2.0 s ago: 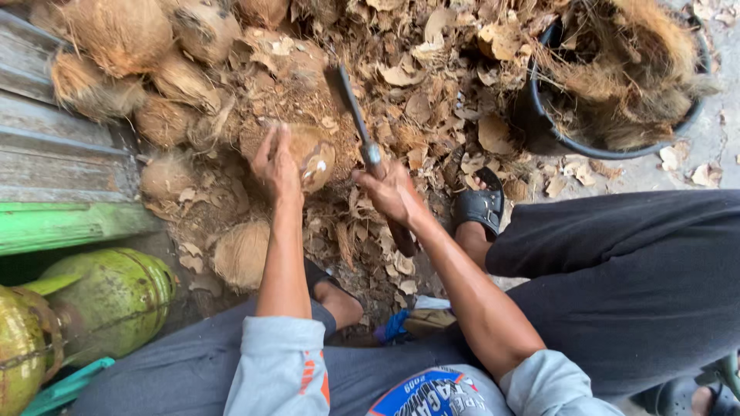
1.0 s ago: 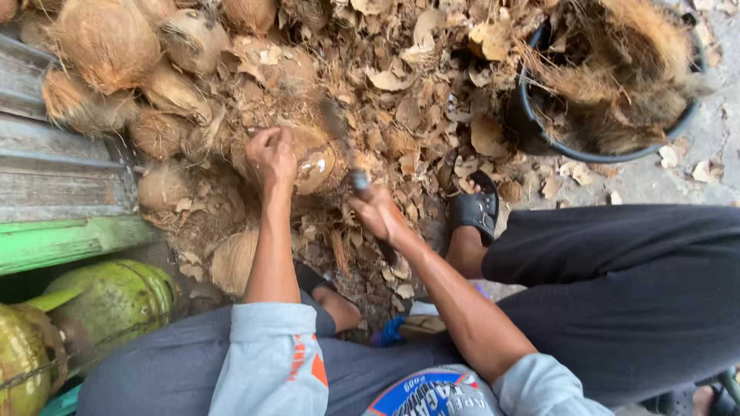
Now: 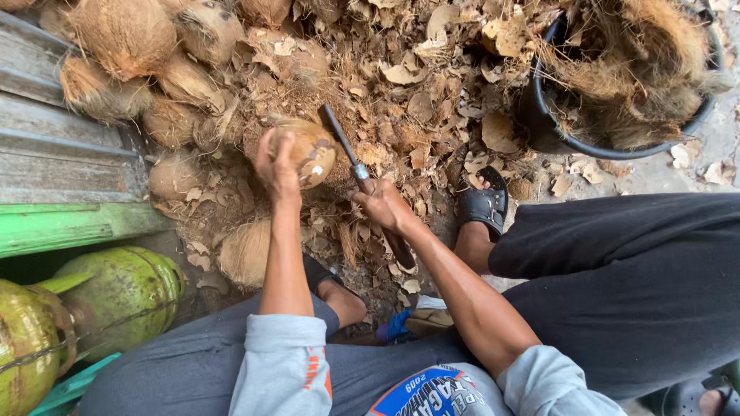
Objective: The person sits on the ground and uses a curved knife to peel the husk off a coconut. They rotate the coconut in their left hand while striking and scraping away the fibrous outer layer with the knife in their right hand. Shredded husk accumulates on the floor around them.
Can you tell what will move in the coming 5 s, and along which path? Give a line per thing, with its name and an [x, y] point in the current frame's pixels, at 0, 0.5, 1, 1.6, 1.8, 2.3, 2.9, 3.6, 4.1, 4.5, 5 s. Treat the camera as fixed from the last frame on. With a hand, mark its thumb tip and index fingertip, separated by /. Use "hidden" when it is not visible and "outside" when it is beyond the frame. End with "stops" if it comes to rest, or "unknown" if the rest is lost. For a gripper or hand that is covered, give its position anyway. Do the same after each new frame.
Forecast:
hatchet-like knife with wooden handle: [361, 172] [374, 175] [382, 160] [371, 163] [363, 179] [359, 178] [367, 183] [371, 175] [372, 169] [366, 184] [380, 165]
left hand: [290, 140]/[283, 134] [294, 128]/[301, 133] [292, 135]/[296, 149] [284, 134]/[279, 133] [288, 126]/[292, 138] [294, 122]/[294, 130] [298, 130]/[294, 130] [294, 129]/[293, 131] [298, 134]/[298, 139] [296, 123]/[295, 129] [300, 142]/[278, 128]
right hand: [351, 196]/[369, 201] [360, 193]/[377, 201] [362, 180]/[374, 197] [363, 188]/[376, 200] [355, 197]/[367, 208] [356, 196]/[368, 207] [364, 196]/[375, 203] [359, 192]/[375, 192] [361, 198]/[374, 209] [358, 197]/[381, 170] [368, 184]/[378, 185]

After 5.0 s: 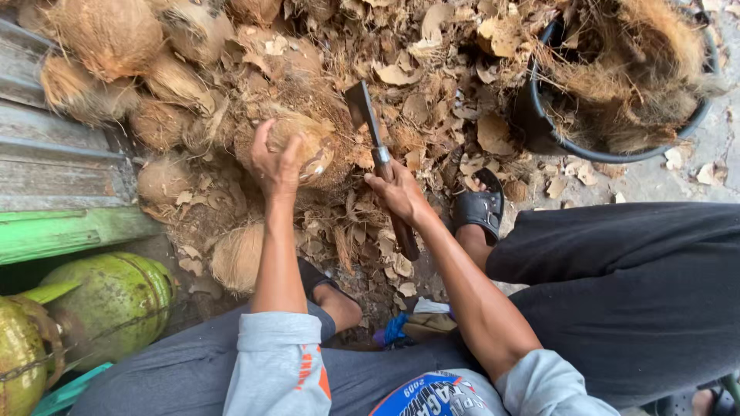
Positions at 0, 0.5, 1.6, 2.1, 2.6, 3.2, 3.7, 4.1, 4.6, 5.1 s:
brown coconut with chipped shell: [299, 148] [303, 143] [305, 144] [303, 138] [297, 157] [285, 160] [279, 172] [284, 169] [287, 168] [290, 167]
hatchet-like knife with wooden handle: [380, 156] [381, 149] [362, 169] [372, 162] [354, 168] [351, 178] [342, 183] stops
left hand: [298, 130]/[274, 116] [290, 111]/[292, 124] [303, 121]/[296, 125] [290, 126]/[284, 122] [285, 136]/[272, 135] [261, 146]/[267, 143] [260, 148]/[259, 148] [256, 143]/[266, 161] [257, 143]/[268, 164] [260, 139]/[252, 151]
right hand: [367, 175]/[377, 176] [362, 167]/[372, 182] [361, 192]/[365, 198] [365, 191]/[374, 190] [348, 187]/[359, 200] [351, 206]/[356, 210] [342, 208]/[364, 211] [344, 209]/[354, 213] [351, 204]/[352, 202] [339, 201]/[355, 212]

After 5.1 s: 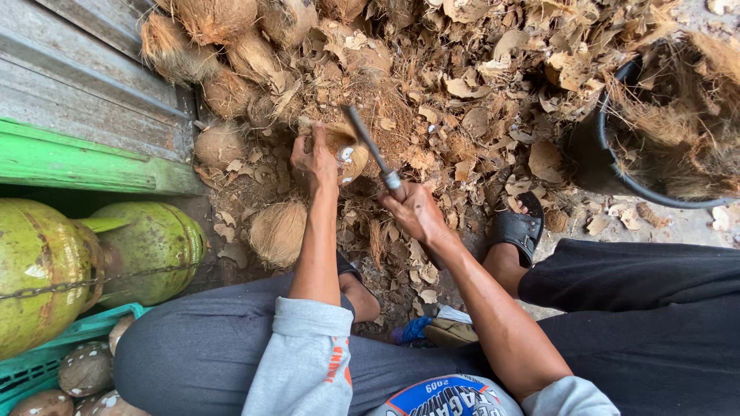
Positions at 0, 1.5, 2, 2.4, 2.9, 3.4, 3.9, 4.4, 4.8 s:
left hand: [316, 124]/[305, 134] [324, 128]/[312, 135] [326, 124]/[326, 138] [322, 133]/[314, 143] [316, 141]/[309, 137] [320, 146]/[314, 151] [322, 142]/[308, 150] [322, 138]/[310, 146] [316, 145]/[307, 151]
right hand: [381, 195]/[393, 210] [398, 189]/[393, 188] [389, 194]/[392, 197] [388, 198]/[394, 205] [380, 198]/[395, 206] [381, 192]/[395, 205] [389, 207]/[395, 209] [387, 203]/[400, 203] [389, 198]/[398, 199]

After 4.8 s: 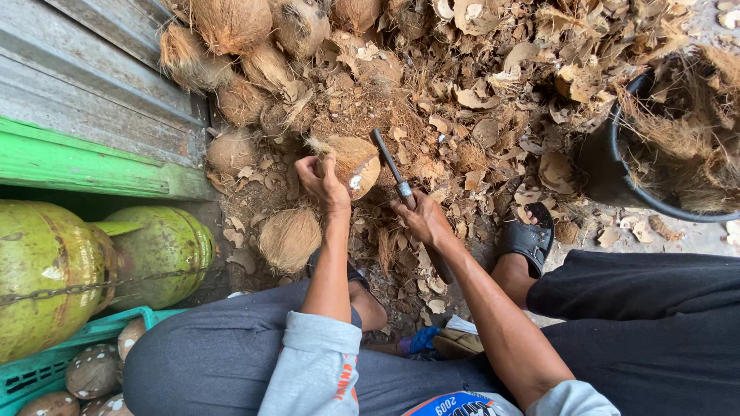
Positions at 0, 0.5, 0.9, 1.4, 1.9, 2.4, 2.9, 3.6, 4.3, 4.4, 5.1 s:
brown coconut with chipped shell: [348, 168] [356, 152] [361, 151] [361, 154] [355, 161] [349, 157] [351, 151] [356, 155] [349, 153] [350, 156] [350, 162]
hatchet-like knife with wooden handle: [404, 190] [422, 176] [433, 174] [431, 182] [412, 194] [412, 181] [419, 176] [411, 173] [413, 176] [416, 188] [409, 191]
left hand: [326, 151]/[316, 157] [338, 123]/[342, 128] [347, 111]/[350, 132] [346, 122]/[350, 142] [342, 121]/[347, 137] [335, 129]/[336, 134] [332, 128]/[335, 131] [338, 141]/[339, 130] [329, 128]/[339, 142] [328, 126]/[336, 139] [329, 130]/[334, 150]
right hand: [395, 204]/[404, 206] [410, 190]/[420, 201] [417, 190]/[426, 206] [415, 181]/[420, 197] [405, 201]/[412, 180] [400, 191]/[408, 207] [397, 184]/[409, 203] [399, 187]/[404, 202] [394, 189]/[401, 206] [394, 186]/[405, 205] [399, 191]/[398, 196]

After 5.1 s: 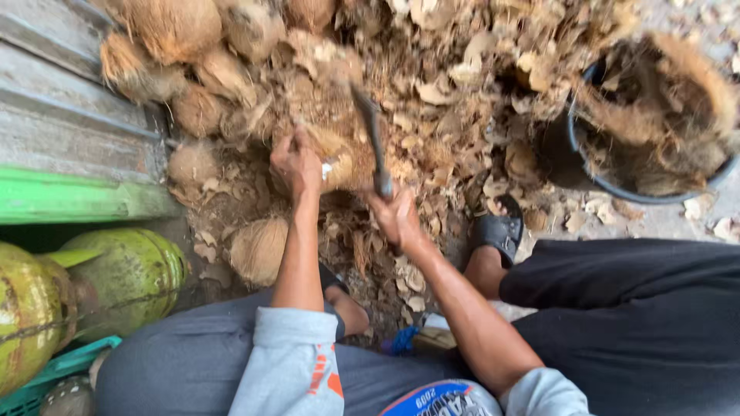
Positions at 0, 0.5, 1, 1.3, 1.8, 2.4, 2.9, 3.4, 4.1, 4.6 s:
hatchet-like knife with wooden handle: [383, 184] [374, 179] [382, 171] [386, 158] [389, 171] [382, 182] [383, 127] [385, 153] [376, 151] [370, 143]
left hand: [298, 128]/[305, 148] [303, 126]/[310, 135] [297, 123]/[301, 127] [294, 131]/[294, 136] [300, 129]/[311, 147] [295, 132]/[308, 148] [321, 131]/[309, 141] [313, 130]/[291, 136] [314, 139]/[302, 143] [315, 144]/[282, 139]
right hand: [372, 185]/[372, 189] [367, 199]/[362, 203] [385, 196]/[380, 187] [381, 182]/[390, 191] [379, 186]/[384, 196] [379, 199]/[378, 202] [388, 150]/[396, 141] [391, 178]/[398, 147] [292, 318]/[256, 333] [371, 156]/[383, 129]

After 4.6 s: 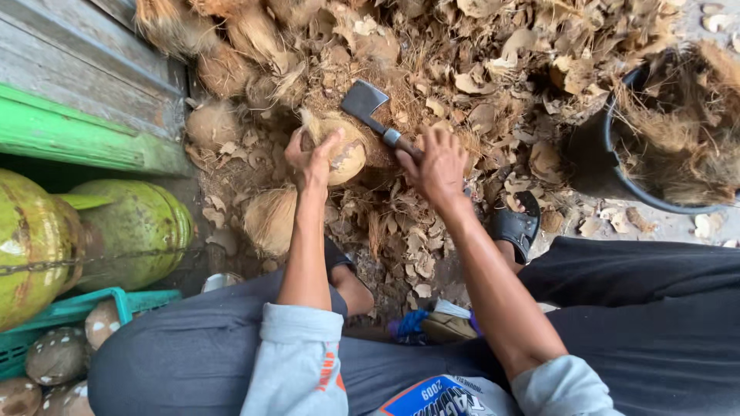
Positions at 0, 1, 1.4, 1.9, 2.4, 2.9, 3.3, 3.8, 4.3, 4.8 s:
hatchet-like knife with wooden handle: [392, 139] [401, 175] [396, 170] [390, 181] [416, 158] [397, 177] [424, 157] [403, 176] [416, 162] [391, 175]
left hand: [338, 133]/[305, 124] [324, 124]/[324, 130] [333, 123]/[307, 136] [336, 125]/[309, 131] [341, 126]/[316, 132] [323, 122]/[299, 128] [340, 137]/[306, 127] [333, 116]/[327, 140] [324, 111]/[329, 125] [328, 110]/[330, 123]
right hand: [395, 151]/[411, 126] [397, 184]/[410, 195] [387, 181]/[390, 187] [386, 189]/[396, 204] [399, 172]/[411, 187] [396, 191]/[398, 198] [412, 177]/[422, 182] [398, 189]/[409, 196] [400, 171]/[410, 189] [384, 183]/[383, 192]

